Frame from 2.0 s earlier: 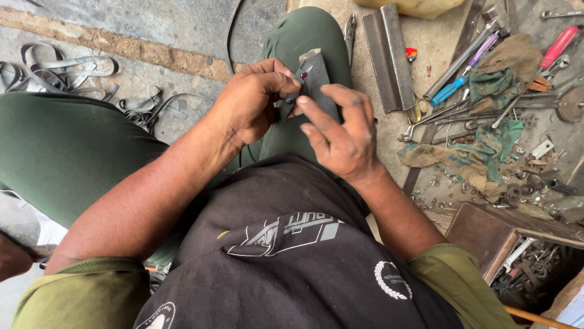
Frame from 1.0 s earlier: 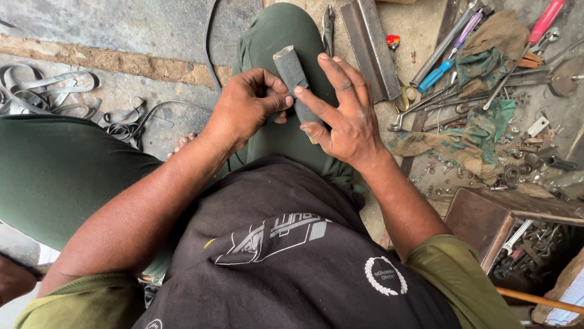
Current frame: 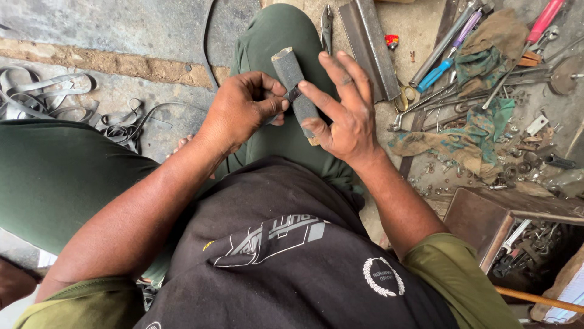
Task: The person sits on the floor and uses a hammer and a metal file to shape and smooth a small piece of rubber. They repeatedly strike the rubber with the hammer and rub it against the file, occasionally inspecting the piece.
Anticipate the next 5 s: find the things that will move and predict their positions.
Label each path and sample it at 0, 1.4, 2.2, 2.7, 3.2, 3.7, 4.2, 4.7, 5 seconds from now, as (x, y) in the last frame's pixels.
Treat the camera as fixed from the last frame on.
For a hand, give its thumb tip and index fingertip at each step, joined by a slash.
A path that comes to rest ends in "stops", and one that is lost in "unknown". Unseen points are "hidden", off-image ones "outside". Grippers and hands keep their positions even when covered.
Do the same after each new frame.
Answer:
flat grey file block: (296, 95) (296, 96) (365, 79) (369, 111) (372, 138) stops
long grey rubber strip: (290, 95) (290, 96) (259, 60) (227, 26) (193, 15) (197, 5) outside outside outside
left hand: (286, 102)/(283, 96) (286, 100)/(281, 95) (254, 70)/(252, 63) (225, 38)/(216, 31) (197, 32)/(183, 23) (192, 18)/(179, 11) (188, 13)/(175, 6) (158, 4)/outside outside
right hand: (301, 127)/(300, 89) (300, 126)/(295, 93) (361, 104)/(394, 59) (356, 115)/(368, 88) (214, 129)/(201, 92) (203, 119)/(188, 74) (201, 127)/(193, 80) (191, 140)/(173, 62) (199, 154)/(177, 108)

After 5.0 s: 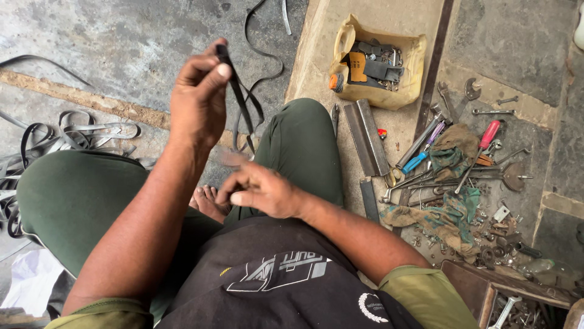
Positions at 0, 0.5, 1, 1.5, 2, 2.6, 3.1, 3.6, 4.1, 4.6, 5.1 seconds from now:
long grey rubber strip: (225, 60) (253, 82) (253, 84) (248, 86) (250, 84) (253, 86) (260, 91) (267, 98) (259, 92) (249, 79) (261, 90)
left hand: (229, 75)/(218, 70) (251, 92)/(247, 94) (251, 94)/(246, 94) (247, 94)/(242, 94) (248, 94)/(243, 96) (253, 98)/(247, 99) (259, 103)/(254, 101) (265, 107)/(259, 107) (258, 102)/(253, 101) (247, 91)/(238, 89) (256, 99)/(248, 97)
right hand: (234, 187)/(225, 150) (252, 140)/(260, 99) (261, 134)/(262, 100) (252, 142)/(257, 103) (252, 143)/(255, 108) (253, 143)/(256, 109) (259, 137)/(261, 112) (263, 132)/(259, 124) (261, 138)/(265, 133) (261, 147)/(261, 144) (246, 164)/(247, 145)

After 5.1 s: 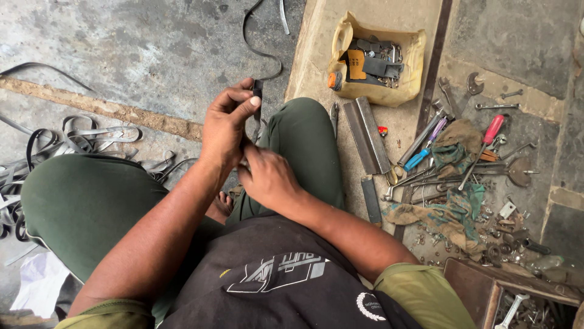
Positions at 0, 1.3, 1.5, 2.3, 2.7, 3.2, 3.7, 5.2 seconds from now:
long grey rubber strip: (257, 91) (258, 92) (241, 79) (236, 76) (229, 70) (233, 72) (293, 123) (285, 142)
left hand: (253, 100)/(245, 98) (256, 102)/(249, 100) (247, 95)/(240, 93) (239, 91)/(231, 88) (236, 87)/(226, 86) (234, 84)/(228, 79) (279, 130)/(273, 123) (270, 144)/(265, 140)
right hand: (245, 165)/(245, 146) (249, 151)/(251, 147) (244, 161)/(244, 145) (235, 169)/(236, 130) (231, 181)/(234, 130) (243, 197)/(241, 199) (297, 131)/(289, 114) (283, 151)/(288, 137)

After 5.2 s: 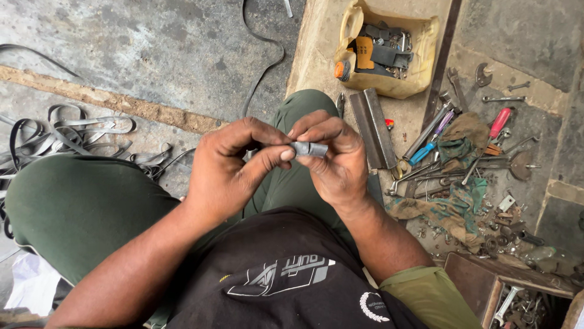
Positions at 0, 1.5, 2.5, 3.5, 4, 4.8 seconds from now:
long grey rubber strip: (305, 148) (277, 129) (201, 65) (382, 109) (378, 113) (377, 107)
steel hammer: (428, 130) (428, 130) (445, 124) (451, 120) (407, 131) (391, 129)
left hand: (288, 151)/(283, 146) (266, 130)/(276, 125) (196, 36)/(203, 42) (377, 111)/(371, 113) (372, 118)/(371, 116) (370, 116)/(370, 117)
right hand: (302, 158)/(307, 142) (285, 127)/(288, 122) (400, 135)/(408, 131) (433, 126)/(442, 129) (394, 151)/(407, 143) (381, 151)/(394, 143)

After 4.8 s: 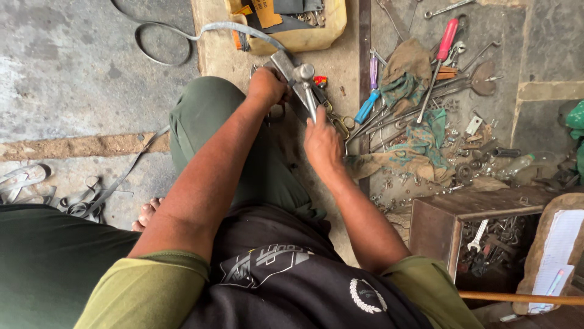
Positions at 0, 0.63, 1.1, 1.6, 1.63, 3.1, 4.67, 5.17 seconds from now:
long grey rubber strip: (292, 71) (292, 79) (288, 73) (289, 73) (288, 73) (206, 26) (63, 84) (88, 86)
steel hammer: (309, 95) (311, 93) (307, 100) (308, 99) (309, 99) (365, 103) stops
left hand: (289, 84)/(288, 86) (288, 88)/(287, 88) (289, 92)/(287, 87) (287, 91)/(286, 87) (287, 91)/(286, 87) outside/(214, 0) (61, 98)/(68, 81) (79, 103)/(87, 87)
right hand: (308, 120)/(321, 107) (309, 117)/(321, 104) (311, 122)/(323, 110) (312, 126)/(324, 113) (312, 125)/(323, 112) (308, 70)/(314, 57) unknown

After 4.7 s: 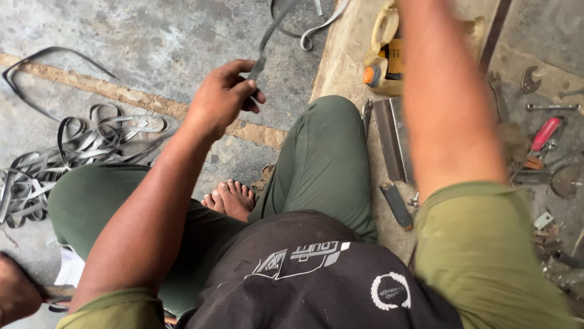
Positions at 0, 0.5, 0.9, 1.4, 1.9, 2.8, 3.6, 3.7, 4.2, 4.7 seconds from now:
long grey rubber strip: (257, 69) (268, 76) (255, 73) (264, 74) (264, 62) (271, 70) (279, 75) (295, 52) (275, 67) (288, 52)
left hand: (253, 80)/(258, 68) (264, 88)/(270, 77) (253, 85)/(259, 81) (259, 86)/(257, 63) (256, 78)/(261, 63) (262, 82)/(270, 71) (268, 87)/(276, 80) (269, 93)/(277, 72) (278, 81)/(264, 54) (51, 83)/(47, 75)

